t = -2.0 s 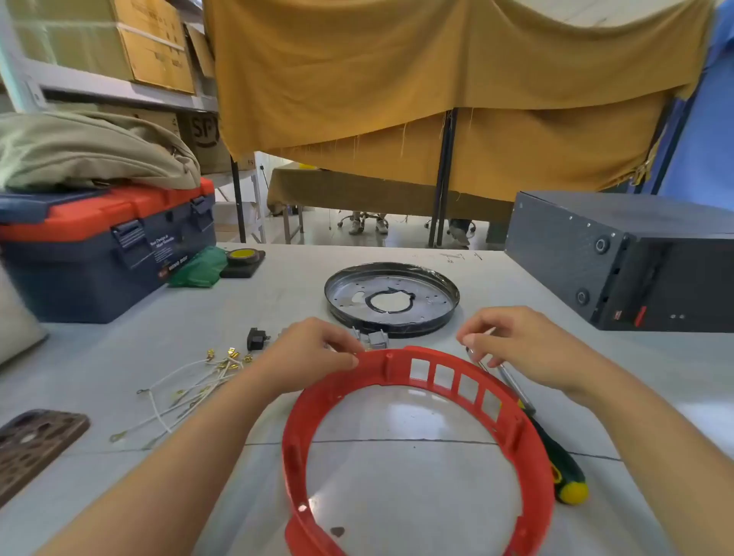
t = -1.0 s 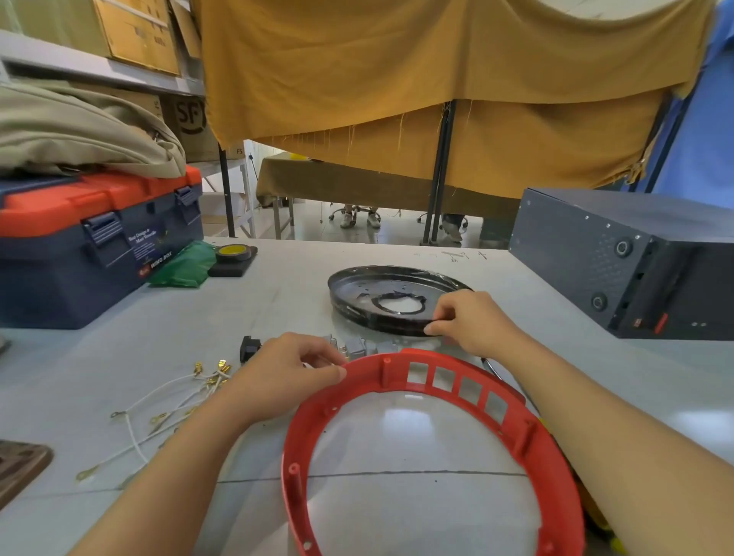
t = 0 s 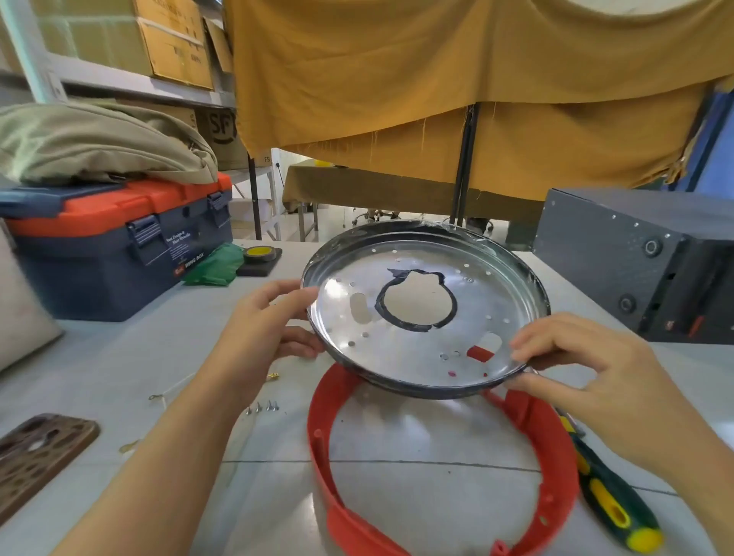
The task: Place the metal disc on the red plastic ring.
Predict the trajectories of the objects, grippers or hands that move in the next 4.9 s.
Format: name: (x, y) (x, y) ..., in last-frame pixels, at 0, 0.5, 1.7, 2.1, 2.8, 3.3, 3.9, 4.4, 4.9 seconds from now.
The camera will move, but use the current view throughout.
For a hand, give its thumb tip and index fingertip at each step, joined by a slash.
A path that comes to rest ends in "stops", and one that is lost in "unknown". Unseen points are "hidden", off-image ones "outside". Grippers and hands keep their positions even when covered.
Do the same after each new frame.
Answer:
round metal disc with black rim: (423, 307) (455, 366) hidden hidden hidden hidden hidden hidden hidden
red plastic ring: (442, 456) (442, 456) (442, 456) (442, 456) (442, 456) (442, 456) (439, 473) (436, 486) (436, 486)
left hand: (318, 288)/(320, 285) (327, 311)/(338, 316) unknown
right hand: (512, 383)/(510, 370) (563, 307)/(546, 301) unknown

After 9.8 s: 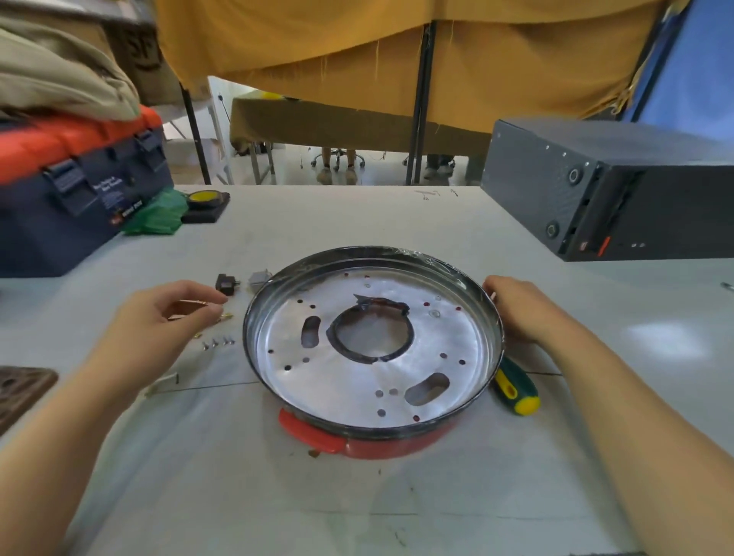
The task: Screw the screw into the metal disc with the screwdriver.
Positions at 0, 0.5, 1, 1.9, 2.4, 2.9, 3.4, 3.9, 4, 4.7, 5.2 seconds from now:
slim silver screwdriver: hidden (494, 278) (500, 282) (523, 229) (484, 258) (462, 294) (474, 277) (482, 272) (481, 274) (477, 274) (458, 349)
small metal screw: hidden hidden (234, 344) (239, 280) (301, 327) (379, 388) (425, 406) hidden hidden hidden hidden
left hand: (220, 305)/(227, 301) (230, 319)/(238, 315) (228, 343)/(231, 344) (244, 286)/(234, 287) (394, 340)/(403, 340) (394, 379)/(406, 378) (417, 402)/(429, 408) (412, 388)/(434, 386) (419, 387)/(433, 386) (380, 434)/(356, 431) (369, 425)/(351, 425)
right hand: (491, 309)/(482, 303) (495, 287)/(479, 289) (492, 274)/(476, 277) (539, 216)/(495, 221) (465, 257)/(445, 269) (441, 297)/(426, 317) (453, 279)/(435, 298) (460, 273)/(440, 290) (458, 278)/(441, 292) (451, 272)/(438, 291) (418, 390)/(408, 377)

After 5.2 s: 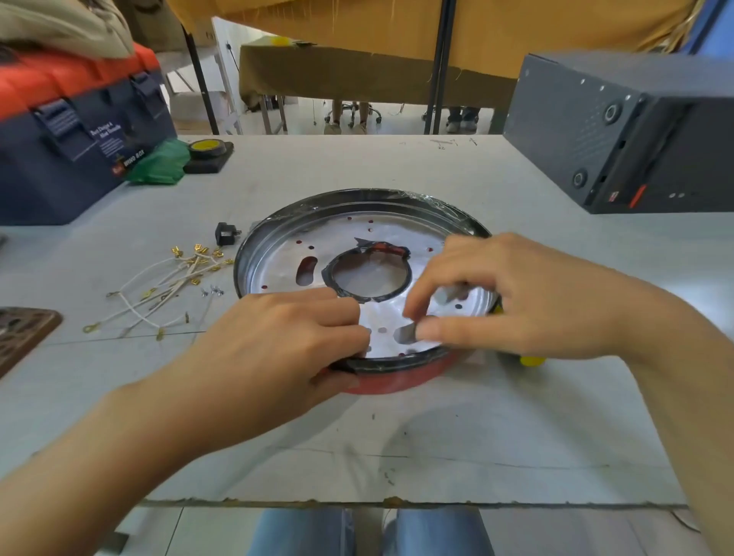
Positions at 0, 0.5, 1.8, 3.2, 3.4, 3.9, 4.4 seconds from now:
round metal disc with black rim: (367, 277) (368, 279) (363, 178) (358, 197) (355, 225) (349, 288) (347, 287)
red plastic ring: (369, 320) (369, 318) (393, 238) (378, 255) (371, 284) (354, 319) (353, 321)
slim silver screwdriver: (459, 291) hidden hidden hidden hidden hidden (428, 336)
left hand: (361, 369)/(344, 370) (348, 380)/(339, 371) (301, 335)/(310, 332) (252, 235)/(266, 233) (211, 211)/(229, 212) (231, 203)/(234, 221) (332, 288)/(322, 300)
right hand: (412, 333)/(405, 322) (416, 367)/(402, 330) (430, 265)/(395, 221) (405, 278)/(376, 235) (399, 307)/(380, 274) (388, 373)/(374, 356) (396, 391)/(411, 357)

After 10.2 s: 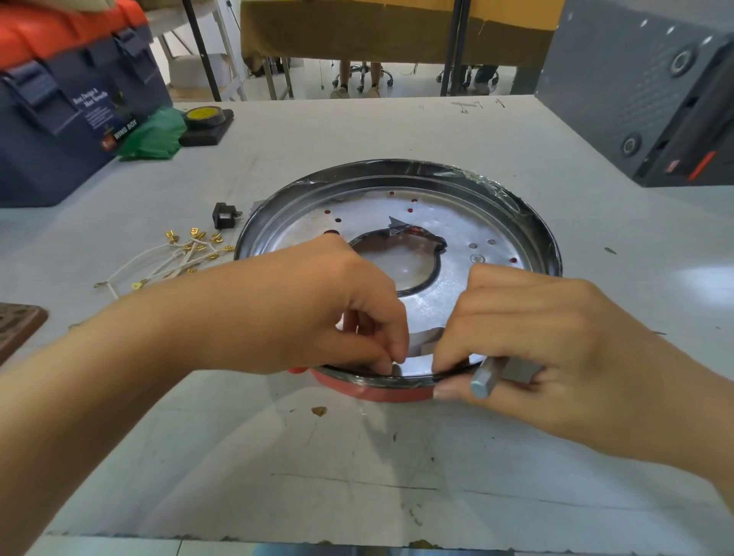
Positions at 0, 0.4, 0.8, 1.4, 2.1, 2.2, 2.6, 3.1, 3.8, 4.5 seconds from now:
slim silver screwdriver: hidden (491, 371) (493, 368) (456, 285) (426, 301) (422, 299) (411, 293) (402, 297) stops
small metal screw: hidden (396, 371) (401, 370) (393, 365) (393, 368) (391, 368) (377, 372) stops

